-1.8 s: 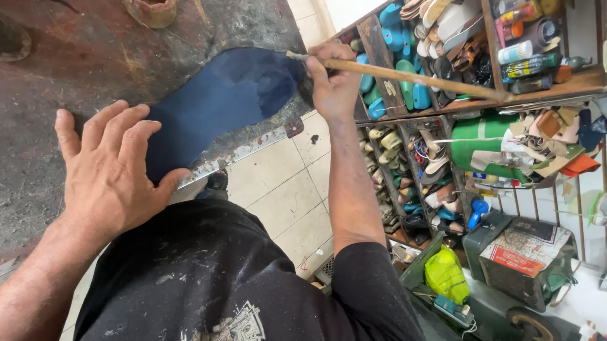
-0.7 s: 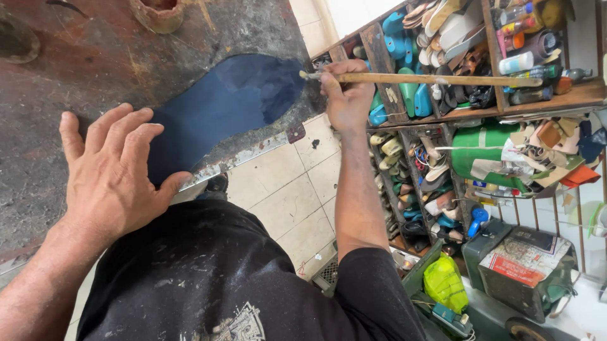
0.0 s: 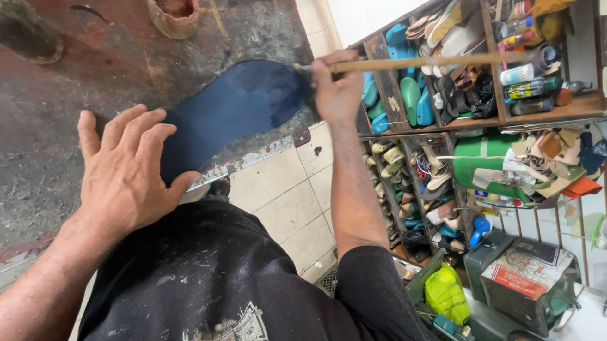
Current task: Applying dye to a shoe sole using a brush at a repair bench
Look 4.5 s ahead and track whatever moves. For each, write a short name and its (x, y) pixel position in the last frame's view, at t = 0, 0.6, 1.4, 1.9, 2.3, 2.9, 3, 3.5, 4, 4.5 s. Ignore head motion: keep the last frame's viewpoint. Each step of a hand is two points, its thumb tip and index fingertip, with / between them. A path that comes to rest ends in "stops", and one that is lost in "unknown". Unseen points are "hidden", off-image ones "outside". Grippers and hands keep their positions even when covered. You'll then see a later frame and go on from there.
long wooden-handled brush: (414, 63) (411, 75) outside (394, 86) (392, 124) (402, 118) (380, 130) (386, 80) (355, 56) (372, 67)
right hand: (315, 62)/(328, 65) (269, 64)/(278, 70) outside (320, 88)/(332, 89) (300, 112)/(310, 116) (307, 113)/(318, 115) (281, 123)/(292, 125) (286, 96)/(297, 101) (265, 98)/(275, 98) (253, 106)/(264, 103)

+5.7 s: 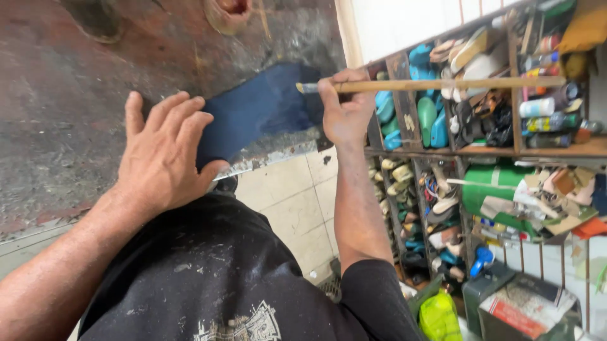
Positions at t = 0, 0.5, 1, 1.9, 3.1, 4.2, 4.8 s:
long wooden-handled brush: (431, 84) outside outside (410, 68) (428, 60) (442, 91) (449, 69)
left hand: (223, 167)/(206, 116) (223, 168)/(205, 117) (223, 167)/(207, 117) (226, 165)/(207, 117) (225, 164)/(207, 117) (238, 159)/(222, 112) (131, 26)/outside
right hand: (326, 81)/(336, 82) outside outside (316, 66)/(331, 68) (333, 61)/(346, 66) (334, 75)/(340, 76) (350, 78)/(355, 71)

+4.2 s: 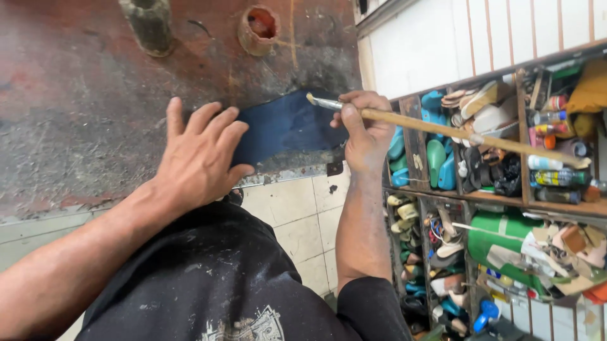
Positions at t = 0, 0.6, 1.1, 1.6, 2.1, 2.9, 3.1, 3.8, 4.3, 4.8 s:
long wooden-handled brush: (446, 131) (452, 111) (337, 13) outside outside outside outside outside (428, 32) outside
crusty squeeze bottle with nozzle: (149, 23) (149, 23) (282, 53) (310, 37) (302, 27) (303, 22) (303, 23) (273, 20) outside outside
left hand: (250, 172)/(242, 128) (178, 46)/outside (293, 88)/(286, 39) (259, 62)/outside (255, 57)/(235, 2) (255, 55)/(235, 3) (254, 57)/(235, 5) (303, 51)/(280, 23) outside (157, 32)/outside
right hand: (348, 106)/(353, 108) (362, 110)/(367, 105) (275, 95)/(286, 72) (337, 63)/(338, 33) (339, 49)/(328, 1) (342, 39)/outside (340, 49)/(334, 14) (274, 85)/(295, 43) (317, 19)/(314, 26) (279, 25)/(280, 15)

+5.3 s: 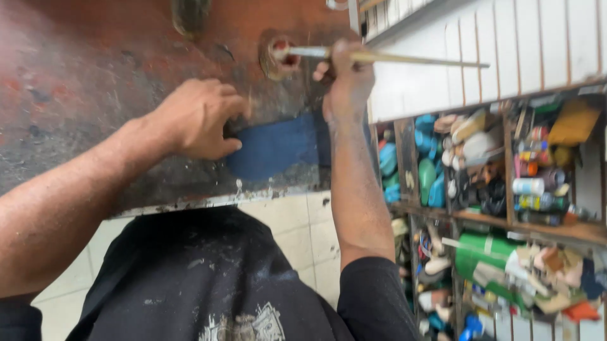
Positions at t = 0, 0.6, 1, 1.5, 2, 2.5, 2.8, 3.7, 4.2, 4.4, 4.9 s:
long wooden-handled brush: (384, 58) (402, 155) (397, 129) (387, 129) (414, 176) (419, 146) (359, 120) (370, 118) (388, 150) (413, 179) (422, 188)
left hand: (235, 145)/(243, 118) (227, 142)/(236, 120) (227, 150)/(239, 117) (229, 170)/(245, 123) (222, 185)/(240, 132) (224, 183)/(242, 130) (223, 182)/(240, 132) (220, 180)/(240, 130) stops
right hand: (340, 42)/(345, 55) (327, 133)/(334, 133) (316, 124)/(325, 128) (333, 128)/(346, 136) (329, 155)/(339, 162) (333, 124)/(345, 131) (320, 118)/(332, 123) (333, 111)/(346, 116) (324, 150)/(338, 152) (327, 156)/(335, 162) (345, 148)/(355, 155)

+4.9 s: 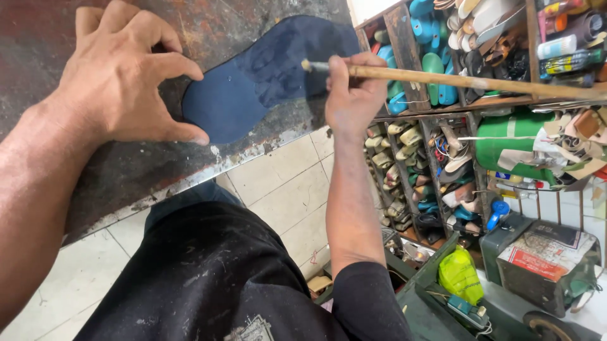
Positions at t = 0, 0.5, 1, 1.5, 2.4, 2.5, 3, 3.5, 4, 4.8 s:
long wooden-handled brush: (451, 81) outside outside (374, 45) (347, 23) (362, 19) (406, 65) (431, 93) (428, 8) (360, 7)
left hand: (196, 145)/(194, 73) (197, 142)/(190, 72) (195, 144)/(184, 71) (196, 133)/(187, 64) (195, 134)/(182, 72) (195, 138)/(180, 77) (192, 137)/(179, 78) (191, 140)/(179, 76) (191, 140)/(181, 76) (193, 142)/(182, 83)
right hand: (337, 58)/(353, 64) outside outside (255, 66)/(269, 63) (253, 69)/(268, 65) (285, 52)/(299, 51) (273, 94)/(286, 91) (305, 78)/(317, 83) (294, 17)/(309, 19) (307, 31)/(316, 32)

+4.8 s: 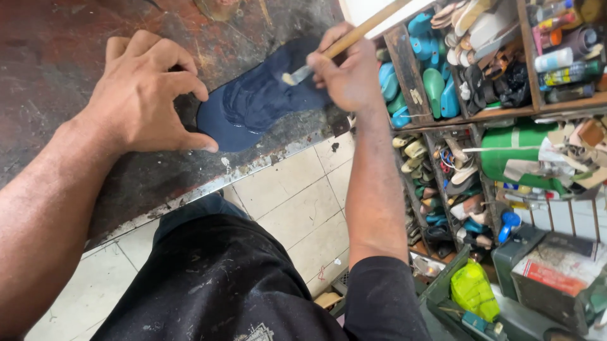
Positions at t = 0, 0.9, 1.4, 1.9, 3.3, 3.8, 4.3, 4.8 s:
long wooden-handled brush: (360, 31) (436, 102) outside outside (368, 24) (304, 48) (377, 71) (365, 78)
left hand: (209, 155)/(201, 101) (207, 155)/(200, 98) (210, 145)/(199, 91) (203, 140)/(187, 88) (163, 79)/(165, 58) (160, 83)/(166, 58) (160, 90)/(164, 63) (169, 90)/(169, 62)
right hand: (313, 53)/(320, 53) (308, 101)/(320, 106) outside (291, 4)/(303, 4) (253, 64)/(264, 63) (233, 113)/(240, 108) (253, 111)/(259, 115) (233, 122)/(240, 127)

